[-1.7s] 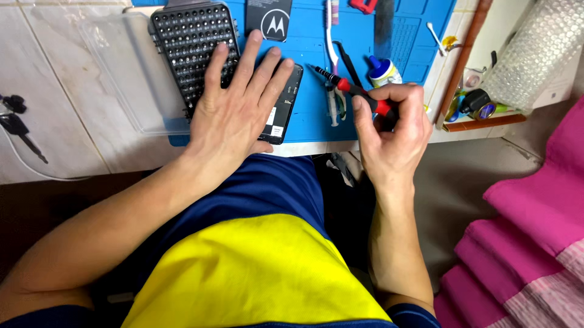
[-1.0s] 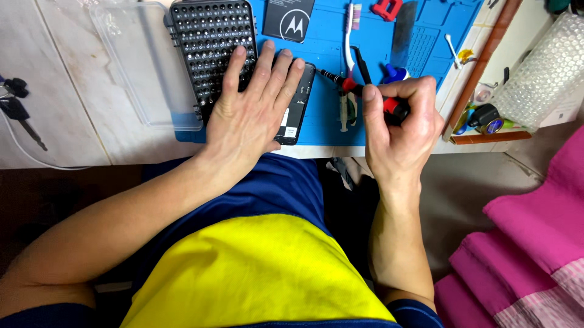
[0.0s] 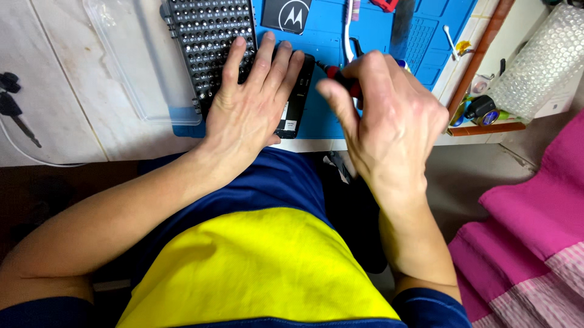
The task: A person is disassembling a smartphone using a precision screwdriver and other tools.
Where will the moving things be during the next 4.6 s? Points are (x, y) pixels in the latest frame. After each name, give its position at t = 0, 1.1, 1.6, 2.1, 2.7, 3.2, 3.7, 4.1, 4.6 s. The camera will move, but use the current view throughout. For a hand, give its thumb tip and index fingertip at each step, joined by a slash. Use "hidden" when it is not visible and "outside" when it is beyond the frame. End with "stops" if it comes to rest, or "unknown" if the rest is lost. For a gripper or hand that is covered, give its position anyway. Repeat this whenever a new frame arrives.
red and black precision screwdriver: (348, 82) (343, 84) (349, 90) (349, 88) (349, 90) (352, 94) (353, 96) (354, 94) (365, 94)
left hand: (276, 138)/(301, 51) (276, 115)/(298, 50) (278, 110)/(301, 50) (278, 110)/(300, 49) (280, 115)/(301, 49) (278, 96)/(299, 49) (278, 126)/(300, 48) (277, 119)/(298, 49) (277, 136)/(300, 48)
right hand: (325, 82)/(359, 80) (337, 75)/(359, 76) (357, 105)/(361, 78) (344, 85)/(371, 89) (344, 87)/(369, 88) (341, 108)/(378, 84) (356, 98)/(372, 86) (361, 115)/(377, 95) (375, 113)/(380, 107)

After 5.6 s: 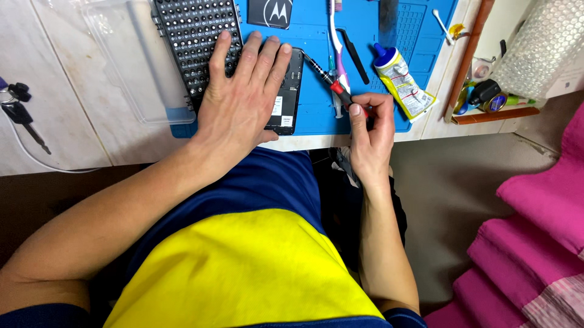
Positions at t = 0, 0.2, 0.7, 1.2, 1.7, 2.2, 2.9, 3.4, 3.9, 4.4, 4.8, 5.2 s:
red and black precision screwdriver: (343, 93) (343, 93) (347, 95) (365, 90) (381, 64) (380, 71) (373, 86) (347, 89) (345, 88) (329, 83) (324, 78) (319, 84)
left hand: (275, 135)/(286, 42) (275, 135)/(287, 43) (276, 135)/(287, 43) (282, 137)/(290, 43) (285, 128)/(297, 42) (286, 128)/(295, 41) (262, 135)/(278, 54) (271, 137)/(297, 65) (272, 134)/(297, 66) (271, 133)/(295, 67) (273, 127)/(293, 69) (273, 115)/(294, 71)
right hand: (357, 105)/(356, 103) (357, 106)/(357, 104) (365, 110)/(364, 108) (387, 107)/(375, 107) (380, 81)/(388, 81) (378, 86)/(387, 85) (400, 101)/(407, 102) (356, 86)/(374, 95) (353, 85)/(371, 93) (332, 83)/(341, 88) (329, 78)/(330, 67) (318, 93)/(312, 60)

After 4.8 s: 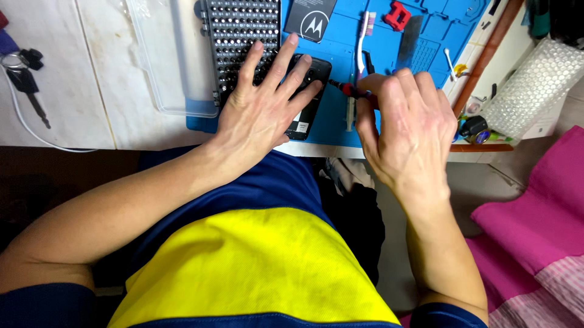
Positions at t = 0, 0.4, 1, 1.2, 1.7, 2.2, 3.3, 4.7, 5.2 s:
red and black precision screwdriver: (361, 94) (357, 99) (360, 103) (362, 101) (365, 100) (365, 105) (366, 106) (370, 107) (390, 114)
left hand: (290, 129)/(321, 79) (293, 118)/(321, 80) (289, 120)/(320, 78) (288, 123)/(322, 78) stops
right hand: (365, 95)/(369, 85) (353, 107)/(355, 76) (368, 116)/(368, 88) (343, 103)/(375, 95) (353, 110)/(379, 85) (375, 124)/(379, 91) (369, 122)/(383, 93) (370, 118)/(383, 97) (411, 124)/(413, 127)

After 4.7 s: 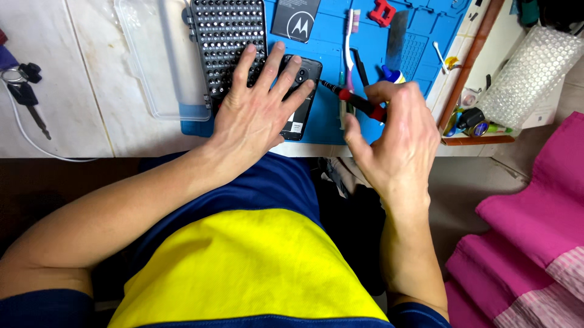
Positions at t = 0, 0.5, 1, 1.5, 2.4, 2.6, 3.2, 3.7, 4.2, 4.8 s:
red and black precision screwdriver: (360, 103) (380, 109) (364, 114) (363, 111) (367, 114) (367, 116) (360, 135) (344, 136) (324, 127) (281, 113)
left hand: (284, 124)/(314, 80) (285, 127)/(315, 78) (284, 138)/(315, 78) (284, 138)/(315, 78) (285, 139)/(315, 79) (284, 134)/(315, 80) (321, 161)/(327, 132) (343, 142)/(349, 132) (326, 130)/(323, 122) (290, 116)/(281, 107)
right hand: (361, 113)/(371, 92) (401, 117)/(405, 121) (378, 119)/(379, 124) (376, 117)/(377, 122) (381, 118)/(382, 123) (383, 120)/(383, 128) (379, 153)/(374, 142) (354, 161)/(348, 147) (365, 107)/(368, 103) (364, 90)/(372, 87)

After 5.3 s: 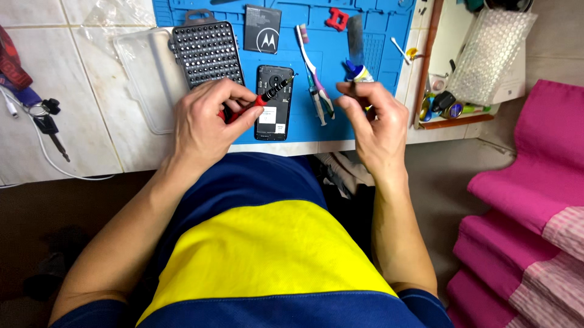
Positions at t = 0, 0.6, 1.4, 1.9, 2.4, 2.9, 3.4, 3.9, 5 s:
red and black precision screwdriver: (250, 108) (245, 103) (245, 104) (244, 105) (243, 102) (242, 102) (242, 95) (294, 111) (322, 107)
black curved tweezers: (351, 88) (326, 90) (323, 94) (326, 88) (361, 43) (360, 41) (341, 82) stops
left hand: (259, 107)/(252, 100) (253, 101)/(249, 94) (253, 102)/(247, 95) (252, 103)/(246, 97) (251, 102)/(244, 95) (248, 101)/(243, 93) (248, 99)/(242, 88) (287, 106)/(293, 100) (270, 115)/(285, 89)
right hand: (341, 96)/(345, 92) (326, 99)/(329, 91) (326, 102)/(328, 97) (330, 98)/(332, 94) (364, 57)/(364, 55) (361, 56)/(364, 54) (342, 94)/(349, 92) (280, 145)/(293, 110) (330, 106)/(341, 110)

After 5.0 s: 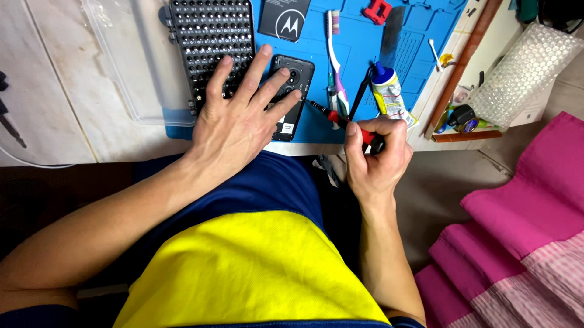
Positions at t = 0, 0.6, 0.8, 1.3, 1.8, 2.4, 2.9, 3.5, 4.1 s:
red and black precision screwdriver: (345, 123) (343, 124) (342, 124) (353, 108) (344, 102) (337, 104) (318, 97) (337, 90) (330, 101)
right hand: (354, 124)/(366, 130) (351, 125)/(364, 134) (351, 127)/(363, 133) (367, 116)/(376, 121) (354, 105)/(365, 112) (338, 103)/(350, 108) (317, 87)/(318, 82) (295, 98)/(338, 67) (345, 112)/(319, 65)

